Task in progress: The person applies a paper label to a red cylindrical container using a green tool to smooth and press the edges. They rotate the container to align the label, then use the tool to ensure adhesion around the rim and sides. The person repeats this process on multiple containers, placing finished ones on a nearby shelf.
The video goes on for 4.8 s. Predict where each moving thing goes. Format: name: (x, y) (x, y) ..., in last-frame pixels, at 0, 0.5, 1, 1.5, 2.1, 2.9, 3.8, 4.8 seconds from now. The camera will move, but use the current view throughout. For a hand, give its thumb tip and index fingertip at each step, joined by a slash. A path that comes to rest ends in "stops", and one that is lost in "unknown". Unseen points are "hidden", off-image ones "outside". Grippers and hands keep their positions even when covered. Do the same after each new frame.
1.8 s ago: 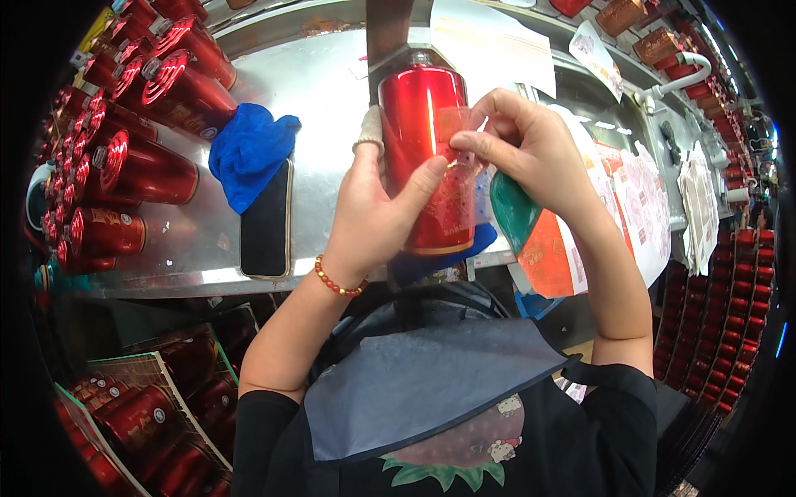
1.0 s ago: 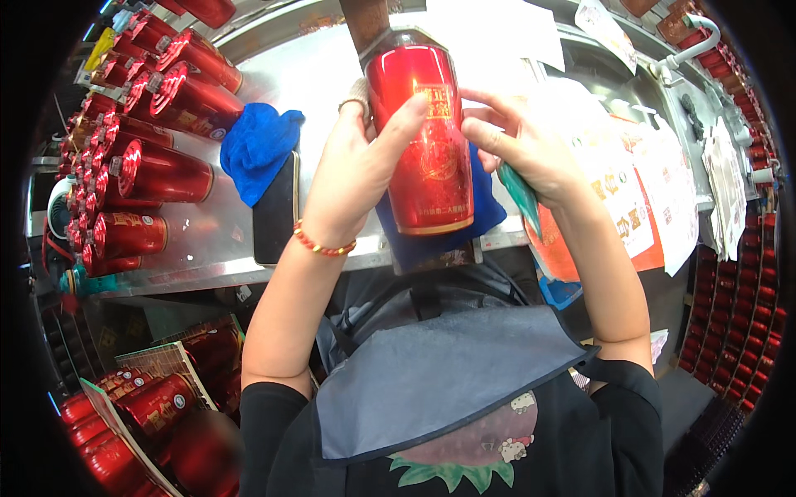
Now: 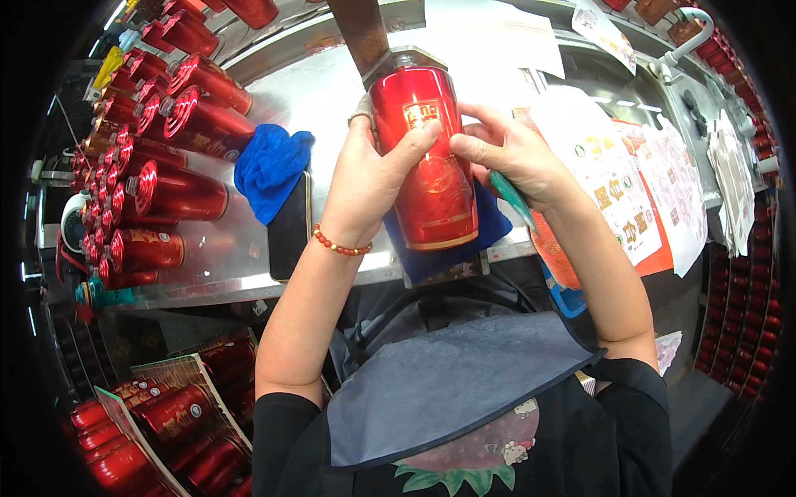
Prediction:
green plastic scraper: (511, 199) (521, 203) (524, 230) (523, 229) (526, 225) (527, 230) (431, 106) (485, 166)
left hand: (433, 120)/(407, 110) (406, 134)/(396, 112) (415, 170)/(399, 133) (431, 179)/(405, 133) (398, 162)/(405, 143) (412, 183)/(406, 142) (440, 201)/(408, 141) (370, 174)/(401, 137)
right hand: (448, 144)/(448, 113) (460, 155)/(451, 126) (458, 192)/(454, 122) (453, 195)/(452, 123) (455, 190)/(452, 127) (456, 199)/(452, 128) (434, 125)/(417, 91) (488, 171)/(481, 146)

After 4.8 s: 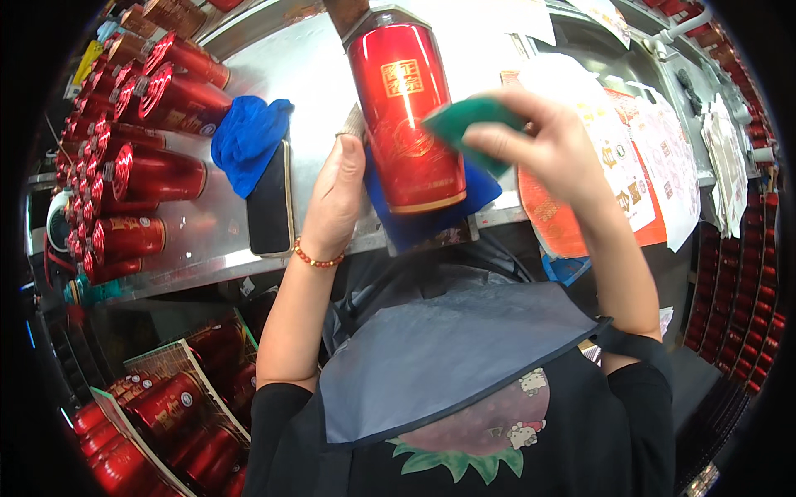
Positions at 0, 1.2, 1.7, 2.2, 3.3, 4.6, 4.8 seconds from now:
red metallic bottle: (405, 116) (411, 119) (408, 65) (381, 81) (406, 111) stops
green plastic scraper: (473, 127) (459, 52) (372, 116) (381, 172) (660, 328) (578, 379) (584, 389)
clear label with gold print: (412, 128) (431, 129) (327, 52) (291, 70) (422, 119) stops
left hand: (349, 134)/(383, 100) (297, 133)/(362, 105) (276, 85)/(340, 87) (274, 70)/(317, 70) (462, 291)/(485, 179) (545, 309)/(557, 250) (538, 296)/(557, 256)
right hand: (475, 132)/(468, 106) (439, 99)/(433, 85) (382, 131)/(384, 129) (381, 195)/(381, 170) (679, 311)/(667, 299) (570, 368)/(570, 363) (575, 376)/(574, 375)

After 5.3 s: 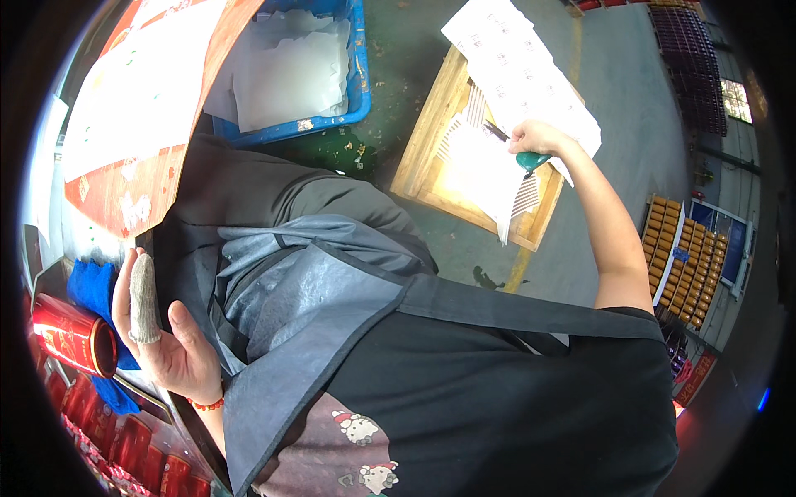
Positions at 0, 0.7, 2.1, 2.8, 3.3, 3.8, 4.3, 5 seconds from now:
green plastic scraper: (531, 160) (552, 160) (282, 211) (262, 195) (251, 177) outside outside hidden
stack of pink printed label sheets: (491, 181) (520, 187) (152, 173) (137, 195) (146, 179) hidden (123, 23) (145, 7)
left hand: (169, 298)/(135, 264) (172, 293)/(143, 261) (136, 297)/(129, 266) (97, 336)/(90, 280) (92, 305)/(107, 254) (94, 384)/(65, 378) (127, 405)/(105, 398) (133, 409)/(120, 392)
right hand: (512, 154)/(515, 150) (536, 147)/(536, 131) (179, 189)/(176, 170) (177, 194)/(165, 174) (176, 183)/(167, 170) unknown

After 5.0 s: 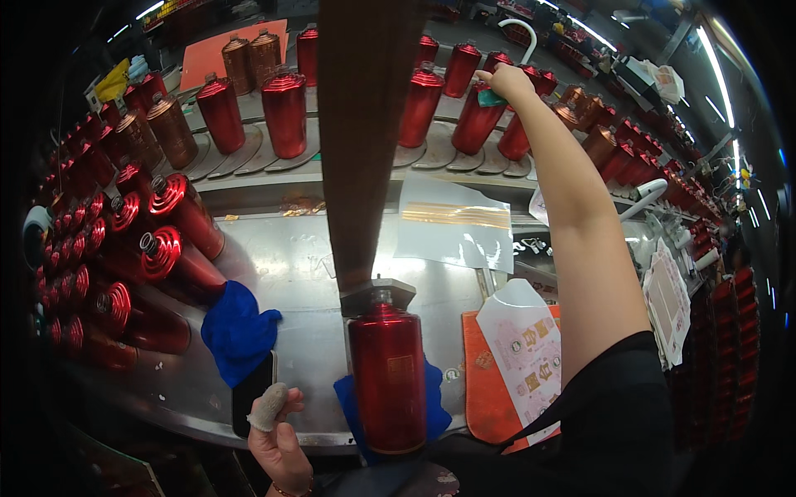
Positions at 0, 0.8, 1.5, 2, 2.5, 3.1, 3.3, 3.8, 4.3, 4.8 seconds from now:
red metallic bottle: (387, 375) (358, 453) hidden hidden hidden hidden hidden hidden hidden hidden
red metallic bottle: (479, 118) (528, 295) (400, 349) (409, 370) (436, 380) (383, 385) (387, 381) (388, 373) (387, 377) (392, 371)
green plastic scraper: (490, 97) (488, 163) (473, 294) (469, 316) (489, 337) (470, 346) (472, 361) (510, 265) (514, 229) (566, 357)
clear label with gold print: (402, 391) (363, 467) hidden hidden hidden hidden hidden hidden hidden hidden
left hand: (284, 423)/(275, 385) (311, 420)/(342, 387) unknown
right hand: (476, 78)/(500, 77) (564, 194)/(574, 191) (394, 273)/(424, 245) (382, 299)/(404, 252) (397, 321)/(441, 264) (395, 330)/(399, 299) (402, 335)/(402, 304) (485, 231)/(481, 236) (497, 212)/(506, 227) (524, 308)/(533, 296)

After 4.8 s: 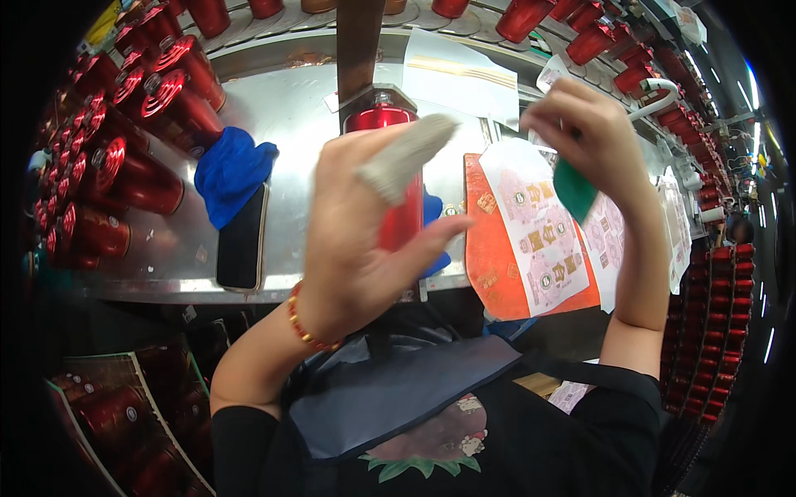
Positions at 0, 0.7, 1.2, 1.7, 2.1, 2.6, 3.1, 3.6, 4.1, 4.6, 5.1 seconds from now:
green plastic scraper: (573, 190) (496, 352) (486, 320) (483, 313) (483, 310) (480, 307) (484, 301) (511, 307) (513, 307) (511, 307) (503, 301)
thin gold strip: hidden (430, 284) (405, 262) (400, 256) (399, 256) (398, 254) (402, 249) (416, 250) (424, 250) (421, 251) (418, 249)
left hand: (452, 224)/(439, 128) (418, 283)/(395, 218) (370, 261)/(348, 220) (366, 256)/(344, 216) (369, 255)/(345, 214) (366, 251)/(344, 212) (397, 274)/(334, 214) (408, 255)/(351, 204) (392, 252)/(361, 204) (385, 251)/(361, 204) (386, 250)/(357, 206)
right hand: (526, 125)/(535, 118) (439, 304)/(431, 290) (430, 266)/(434, 269) (426, 256)/(434, 261) (426, 255)/(435, 259) (423, 252)/(433, 258) (433, 247)/(445, 255) (463, 246)/(468, 261) (464, 243)/(470, 261) (461, 246)/(464, 256) (456, 243)/(460, 254)

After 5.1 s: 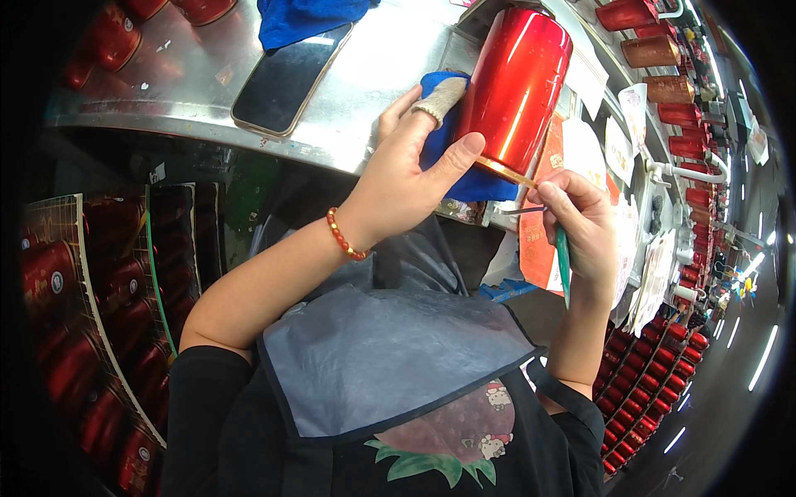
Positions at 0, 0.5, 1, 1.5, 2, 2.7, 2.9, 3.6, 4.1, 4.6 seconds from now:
red metallic bottle: (515, 94) (513, 96) (513, 95) (509, 83) (496, 97) (492, 94) (494, 94) (492, 83) (471, 78) (487, 73)
green plastic scraper: (562, 262) (559, 262) (563, 265) (570, 274) (564, 271) (558, 270) (549, 267) (535, 263) (480, 228) (475, 217)
thin gold strip: (505, 171) (518, 180) (508, 177) (521, 194) (493, 181) (492, 182) (485, 182) (487, 181) (446, 152) (463, 148)
left hand: (483, 155)/(456, 97) (470, 213)/(479, 187) (440, 197)/(455, 172) (491, 191)/(530, 150) (483, 181)/(494, 87) (474, 174)/(489, 91) (456, 179)/(463, 109) (476, 183)/(521, 115) (392, 165)/(407, 139) (419, 153)/(444, 139)
right hand: (543, 185)/(536, 198) (539, 186)/(532, 201) (542, 192)/(536, 199) (553, 208)/(546, 214) (547, 204)/(543, 213) (543, 204)/(539, 212) (533, 201)/(530, 207) (520, 195)/(517, 201) (478, 168)/(477, 174) (478, 161)/(475, 166)

